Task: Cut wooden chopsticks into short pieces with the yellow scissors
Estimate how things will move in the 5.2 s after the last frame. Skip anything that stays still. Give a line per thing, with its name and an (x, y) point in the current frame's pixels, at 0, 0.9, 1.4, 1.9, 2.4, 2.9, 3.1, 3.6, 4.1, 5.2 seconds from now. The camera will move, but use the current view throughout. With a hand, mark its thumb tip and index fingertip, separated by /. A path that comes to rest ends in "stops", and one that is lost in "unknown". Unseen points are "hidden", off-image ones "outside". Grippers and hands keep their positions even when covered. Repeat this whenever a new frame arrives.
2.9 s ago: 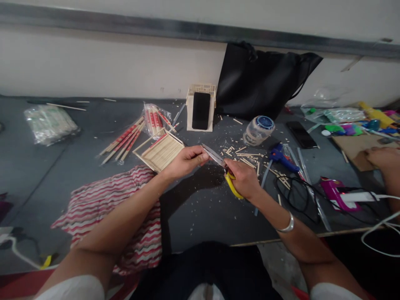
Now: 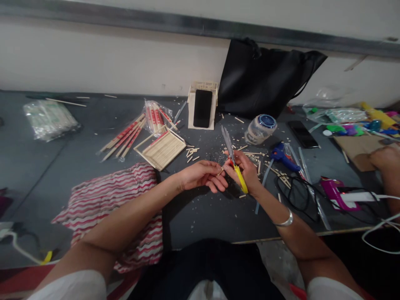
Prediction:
yellow and red handled scissors: (235, 163) (236, 163) (227, 167) (226, 170) stops
short wooden stick piece: (223, 171) (223, 167) (211, 150) (212, 154) (211, 155) (212, 153) (209, 150) (211, 155) stops
left hand: (225, 171)/(224, 177) (227, 168)/(222, 173) (213, 153)/(212, 158) (210, 157)/(213, 161) (211, 158)/(213, 163) (210, 149)/(210, 154) (217, 154)/(212, 151) (221, 155)/(214, 155) (221, 156)/(215, 156) (219, 157)/(216, 158)
right hand: (222, 166)/(224, 155) (223, 165)/(226, 153) (226, 173)/(219, 158) (225, 174)/(217, 159) (222, 172)/(217, 156) (226, 173)/(218, 159) (225, 174)/(218, 161) (223, 175)/(216, 155) stops

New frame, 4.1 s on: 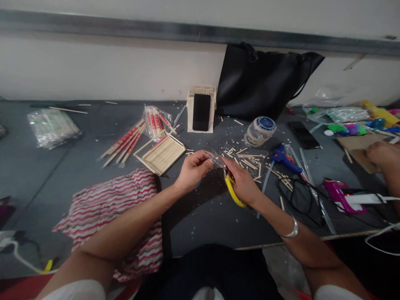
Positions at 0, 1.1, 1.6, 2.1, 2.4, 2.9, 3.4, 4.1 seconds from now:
yellow and red handled scissors: (226, 174) (226, 174) (225, 172) (225, 174) (225, 174) (225, 174) (230, 169) (232, 163)
short wooden stick piece: (211, 160) (211, 160) (210, 159) (210, 160) (210, 160) (210, 161) (211, 155) (194, 152)
left hand: (220, 160)/(215, 160) (218, 161)/(215, 162) (215, 159)/(215, 161) (216, 161)/(216, 164) (218, 161)/(216, 164) (215, 159)/(215, 164) (216, 155)/(212, 158) (197, 149)/(195, 149)
right hand: (226, 176)/(216, 158) (226, 176)/(216, 160) (225, 176)/(217, 158) (224, 179)/(217, 158) (223, 179)/(217, 159) (225, 179)/(217, 163) (230, 173)/(221, 157) (233, 169)/(228, 156)

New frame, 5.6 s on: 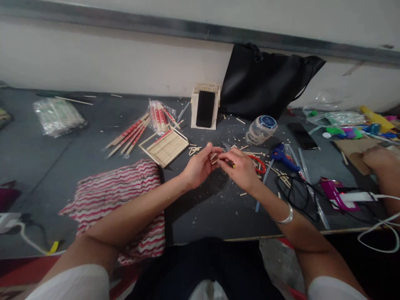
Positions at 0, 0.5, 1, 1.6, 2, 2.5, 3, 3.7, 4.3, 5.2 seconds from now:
short wooden stick piece: (216, 159) (219, 159) (216, 162) (220, 159) (219, 157) (220, 158) (218, 156) (216, 156) (190, 127) (203, 137)
short wooden stick piece: hidden hidden hidden hidden hidden hidden hidden hidden (199, 154) (206, 140)
left hand: (213, 141)/(222, 152) (220, 159)/(224, 153) (217, 158)/(218, 150) (221, 158)/(226, 157) (223, 158)/(221, 160) (222, 159)/(221, 160) (222, 157)/(219, 159) (224, 158)/(222, 161) (193, 124)/(192, 129) (209, 137)/(206, 140)
right hand: (219, 160)/(216, 160) (219, 162)/(217, 161) (214, 165)/(215, 153) (221, 161)/(218, 154) (218, 161)/(216, 151) (219, 161)/(216, 155) (217, 163)/(217, 148) (218, 163)/(215, 155) (200, 157)/(198, 159) (202, 138)/(208, 148)

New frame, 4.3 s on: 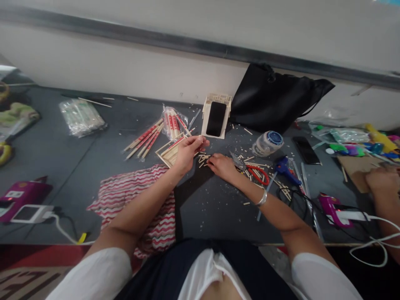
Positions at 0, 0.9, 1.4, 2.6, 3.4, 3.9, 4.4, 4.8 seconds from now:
short wooden stick piece: (203, 139) (215, 150) (216, 152) (216, 153) (217, 153) (215, 152) (199, 134) (199, 135)
short wooden stick piece: (207, 161) (217, 152) (218, 153) (218, 154) (217, 154) (215, 153) (206, 156) (208, 156)
left hand: (206, 137)/(204, 140) (220, 151)/(217, 152) (220, 152)/(218, 154) (222, 154)/(223, 156) (221, 153)/(222, 159) (219, 152)/(220, 160) (201, 134)/(203, 141) (202, 135)/(205, 142)
right hand: (208, 164)/(206, 166) (214, 151)/(218, 158) (215, 156)/(212, 148) (215, 157)/(212, 151) (214, 157)/(212, 151) (213, 159)/(212, 150) (205, 157)/(204, 157) (206, 157)/(207, 159)

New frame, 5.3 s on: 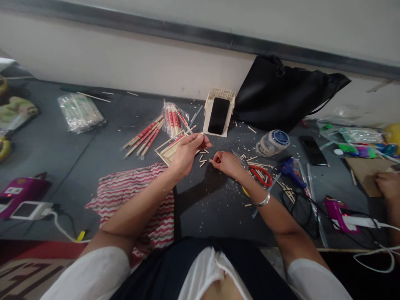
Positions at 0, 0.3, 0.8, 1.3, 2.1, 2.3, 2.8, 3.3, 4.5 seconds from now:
yellow and red handled scissors: (250, 172) (250, 172) (250, 172) (250, 172) (250, 172) (250, 172) (250, 172) (250, 172) (264, 169)
short wooden stick piece: (201, 135) (201, 135) (201, 134) (200, 133) (200, 134) (204, 137) hidden hidden (216, 152)
left hand: (202, 135)/(207, 142) (203, 134)/(207, 142) (202, 134)/(207, 142) (201, 133)/(206, 141) (201, 133)/(207, 141) (206, 135)/(207, 145) (202, 157)/(204, 156) (201, 158)/(202, 157) (215, 155)/(219, 150)
right hand: (212, 161)/(213, 164) (214, 162)/(215, 165) (213, 161)/(214, 165) (215, 164)/(212, 162) (201, 164)/(200, 158) (199, 161)/(201, 162) (248, 165)/(245, 161) (251, 170)/(245, 164) (255, 173)/(256, 159)

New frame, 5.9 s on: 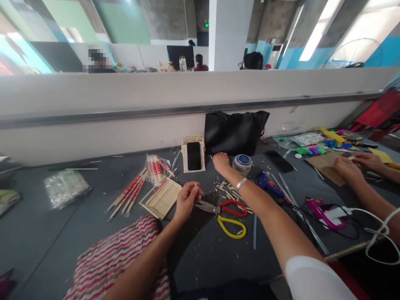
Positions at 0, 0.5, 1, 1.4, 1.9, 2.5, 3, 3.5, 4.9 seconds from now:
short wooden stick piece: (197, 186) (199, 186) (202, 192) (205, 195) (203, 191) (203, 194) (202, 192) (202, 190) (204, 201)
longer wooden stick piece: (212, 157) (212, 158) (207, 187) (210, 188) (207, 187) (207, 192) (205, 188) (205, 189) (209, 198)
left hand: (200, 185)/(198, 185) (203, 186)/(201, 187) (207, 189)/(206, 193) (210, 194)/(207, 200) (206, 190)/(206, 196) (206, 190)/(206, 196) (206, 189)/(204, 197) (207, 192)/(205, 193) (209, 195)/(209, 202)
right hand: (207, 163)/(211, 157) (210, 163)/(210, 161) (204, 182)/(205, 184) (210, 179)/(213, 182) (203, 182)/(205, 184) (202, 185)/(205, 188) (203, 185)/(205, 188) (202, 189)/(202, 188) (207, 192)/(208, 193)

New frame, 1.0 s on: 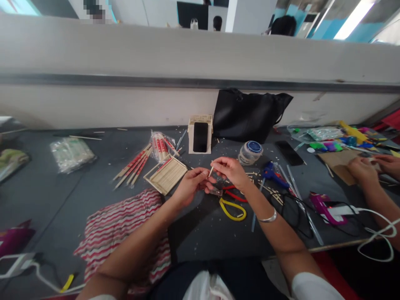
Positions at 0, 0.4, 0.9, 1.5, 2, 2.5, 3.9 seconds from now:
short wooden stick piece: (207, 174) (210, 178) (208, 174) (207, 176) (206, 174) (207, 172) (208, 183)
longer wooden stick piece: (211, 170) (214, 171) (210, 169) (209, 173) (207, 170) (208, 170) (210, 179)
left hand: (213, 172)/(211, 176) (216, 177)/(212, 182) (211, 173)/(210, 179) (212, 173)/(210, 179) (211, 172)/(208, 179) (211, 175)/(210, 176) (214, 178)/(213, 184)
right hand: (210, 165)/(211, 167) (217, 162)/(219, 166) (209, 165)/(210, 167) (207, 167)/(210, 172) (208, 168)/(209, 171) (207, 171)/(207, 171) (211, 175)/(212, 176)

